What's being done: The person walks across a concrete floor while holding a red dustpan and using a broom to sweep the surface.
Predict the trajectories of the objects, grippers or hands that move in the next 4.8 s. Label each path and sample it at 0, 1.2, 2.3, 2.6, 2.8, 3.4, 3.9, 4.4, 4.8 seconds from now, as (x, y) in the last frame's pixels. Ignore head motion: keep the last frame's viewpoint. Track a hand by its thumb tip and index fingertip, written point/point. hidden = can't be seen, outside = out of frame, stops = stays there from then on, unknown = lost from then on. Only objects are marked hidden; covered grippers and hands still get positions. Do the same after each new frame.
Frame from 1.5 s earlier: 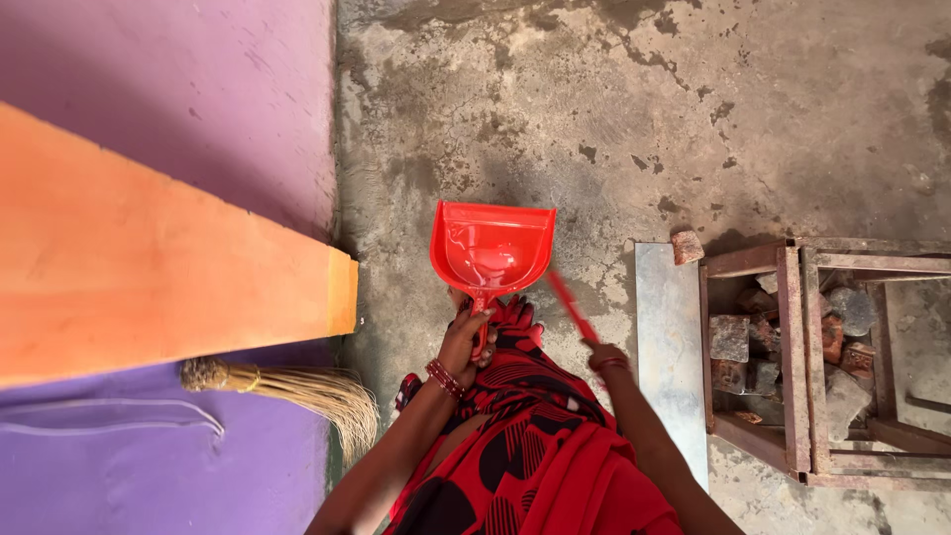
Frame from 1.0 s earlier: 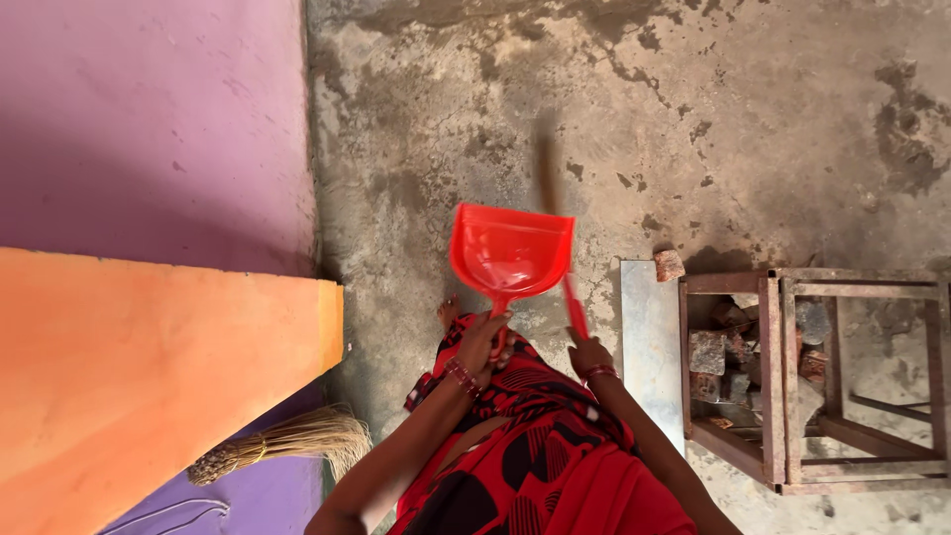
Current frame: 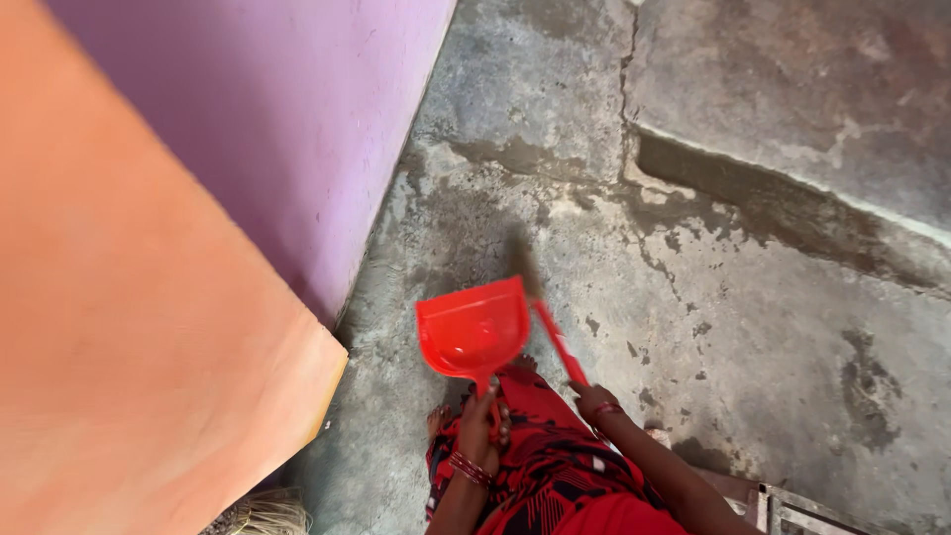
red plastic dustpan: (474, 333) (607, 228) (599, 152) (575, 123) (578, 115) (595, 70) (612, 47) (620, 19) outside
grass broom with red handle: (541, 309) (604, 277) (535, 187) (586, 195) (646, 176) (571, 145) (676, 109) (562, 87) (645, 52)
left hand: (491, 388)/(495, 386) (607, 276)/(601, 279) (592, 183)/(589, 192) (574, 151)/(570, 162) (574, 143)/(569, 153) (596, 97)/(591, 106) (616, 73)/(611, 83) (619, 41)/(616, 51) (597, 2)/(594, 14)
right hand: (570, 395)/(562, 376) (621, 335)/(608, 321) (578, 248)/(568, 239) (607, 237)/(594, 228) (624, 211)/(625, 205) (601, 168)/(587, 166) (653, 148)/(651, 145) (610, 122)/(597, 119) (631, 83)/(630, 81)

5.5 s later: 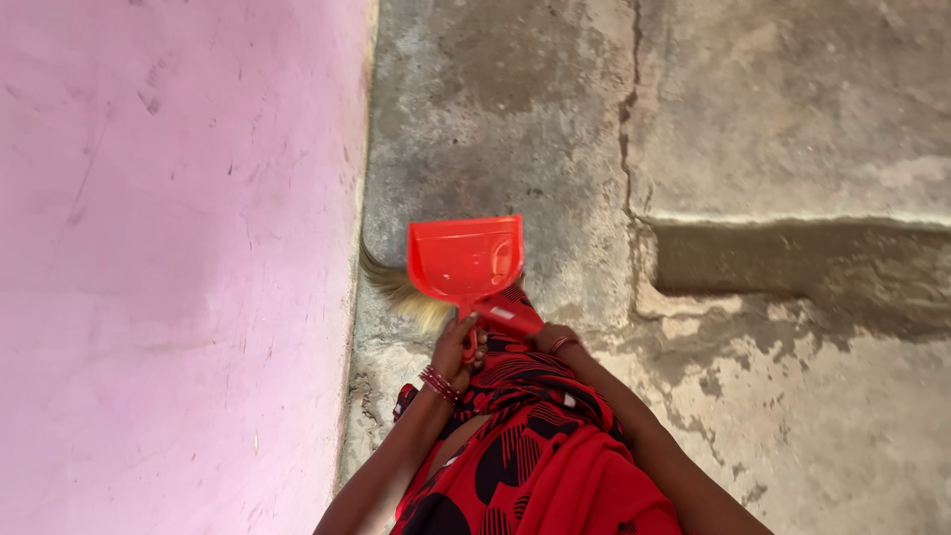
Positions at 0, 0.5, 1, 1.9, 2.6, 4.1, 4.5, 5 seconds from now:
red plastic dustpan: (467, 263) (471, 188) (514, 111) (537, 17) outside outside outside outside
grass broom with red handle: (484, 308) (611, 158) (522, 189) (474, 82) outside outside outside outside
left hand: (473, 314)/(473, 320) (483, 236)/(486, 242) (523, 164)/(522, 173) (527, 64)/(527, 73) outside/(479, 3) outside outside outside
right hand: (520, 347)/(518, 341) (583, 233)/(584, 215) (567, 223)/(549, 211) (541, 136)/(533, 129) (554, 50)/(559, 35) outside outside outside

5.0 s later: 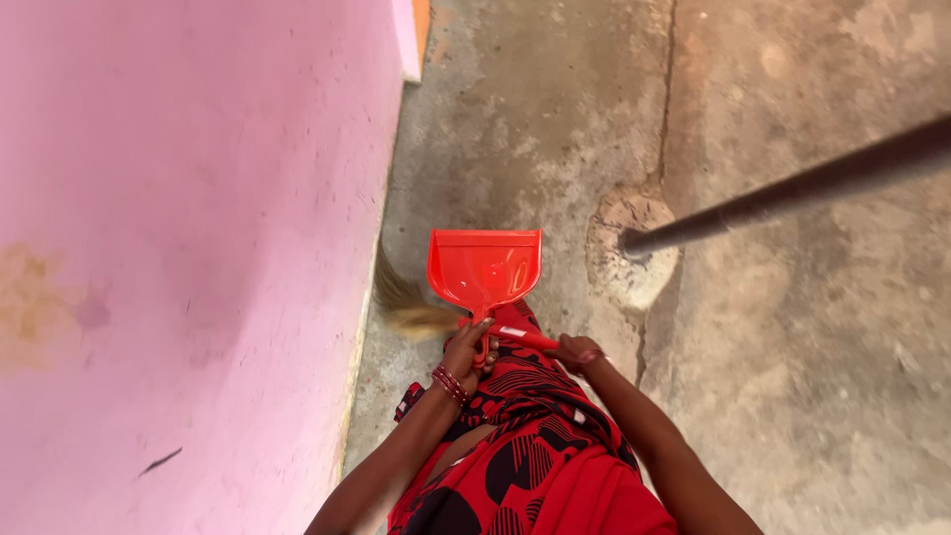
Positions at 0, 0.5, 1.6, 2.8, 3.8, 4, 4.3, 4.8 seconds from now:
red plastic dustpan: (484, 273) (477, 192) (531, 39) outside outside outside outside outside
grass broom with red handle: (467, 322) (546, 157) (648, 106) outside outside outside outside outside
left hand: (486, 320)/(487, 326) (485, 235)/(486, 243) (520, 77)/(524, 88) outside outside outside outside outside
right hand: (556, 356)/(538, 352) (566, 208)/(567, 210) (590, 181)/(620, 170) (606, 33)/(588, 24) outside (632, 12)/outside outside/(613, 3) outside

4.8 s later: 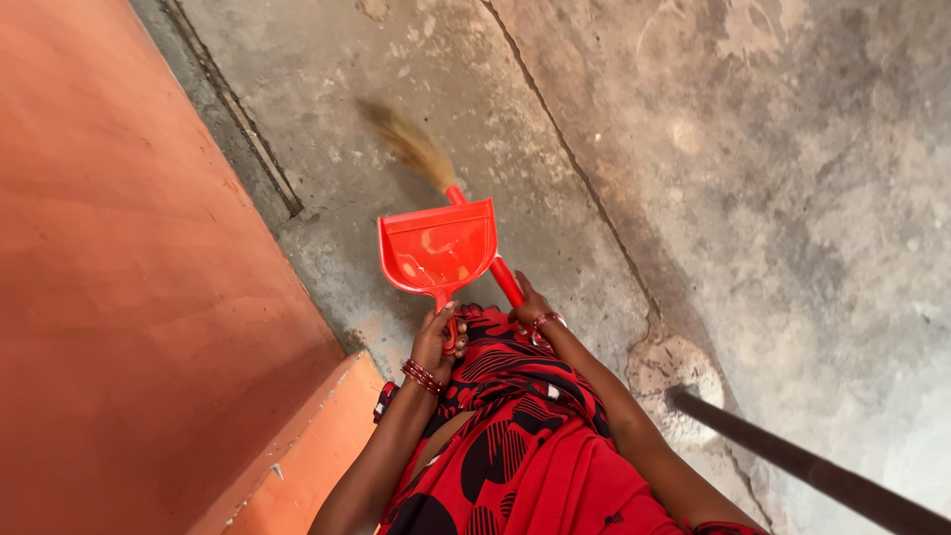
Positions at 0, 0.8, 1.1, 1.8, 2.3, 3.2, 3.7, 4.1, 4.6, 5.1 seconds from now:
red plastic dustpan: (438, 254) (412, 130) (439, 68) outside outside outside outside outside outside outside
grass broom with red handle: (455, 195) (467, 93) (525, 27) outside outside outside outside outside outside outside
left hand: (448, 304)/(456, 307) (436, 176)/(443, 180) (461, 117)/(466, 121) (479, 4)/(481, 16) outside outside outside outside outside outside
right hand: (509, 317)/(516, 263) (524, 185)/(518, 145) (546, 145)/(557, 101) (529, 67)/(523, 19) outside outside outside outside outside outside

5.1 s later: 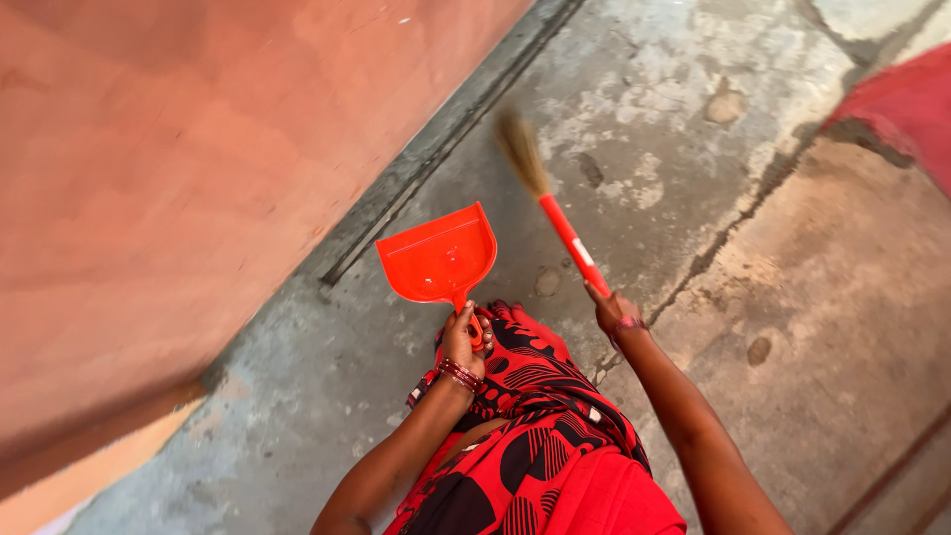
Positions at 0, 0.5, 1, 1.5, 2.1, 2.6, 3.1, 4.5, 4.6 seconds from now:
red plastic dustpan: (440, 260) (461, 204) (515, 152) (594, 113) (626, 21) outside outside outside outside
grass broom with red handle: (548, 205) (600, 227) (716, 198) (636, 192) (702, 101) (681, 67) outside outside outside
left hand: (468, 302)/(472, 310) (486, 249)/(487, 256) (527, 200)/(527, 207) (590, 161)/(584, 169) (619, 61)/(614, 73) (613, 16)/(607, 29) outside outside outside
right hand: (604, 300)/(581, 278) (646, 290)/(630, 265) (649, 302)/(694, 291) (613, 260)/(637, 244) (648, 194)/(685, 181) (666, 130)/(676, 124) (731, 90)/(748, 61) outside/(852, 9) outside

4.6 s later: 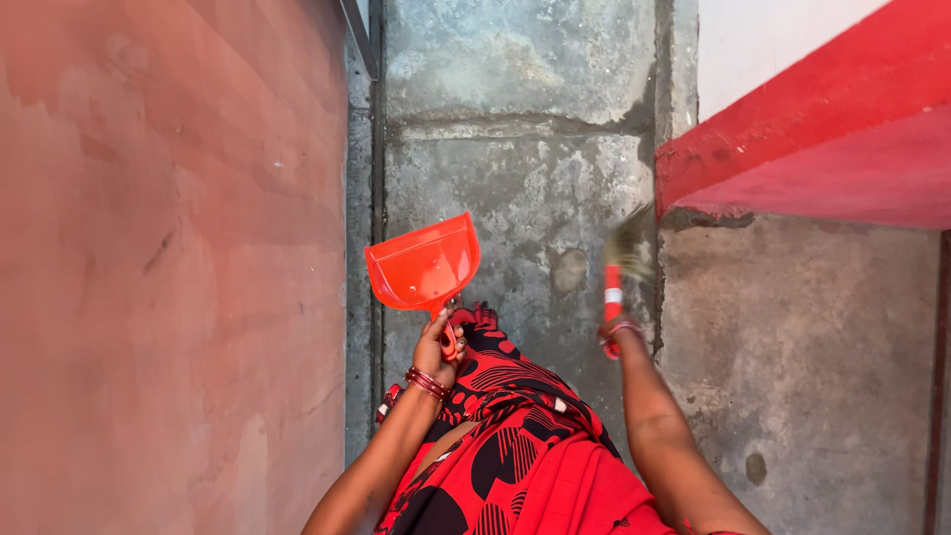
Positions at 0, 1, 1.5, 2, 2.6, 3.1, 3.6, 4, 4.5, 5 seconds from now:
red plastic dustpan: (425, 269) (415, 147) (482, 59) (508, 1) outside outside outside outside outside outside
grass broom with red handle: (612, 273) (627, 156) (496, 122) (638, 32) outside outside outside outside outside outside
left hand: (443, 312)/(452, 309) (438, 189)/(443, 193) (492, 106)/(496, 112) (519, 38)/(519, 49) outside outside outside outside outside outside
right hand: (596, 333)/(602, 331) (590, 214)/(610, 203) (540, 167)/(535, 140) (612, 114)/(626, 102) (536, 19)/(533, 3) outside outside outside outside outside

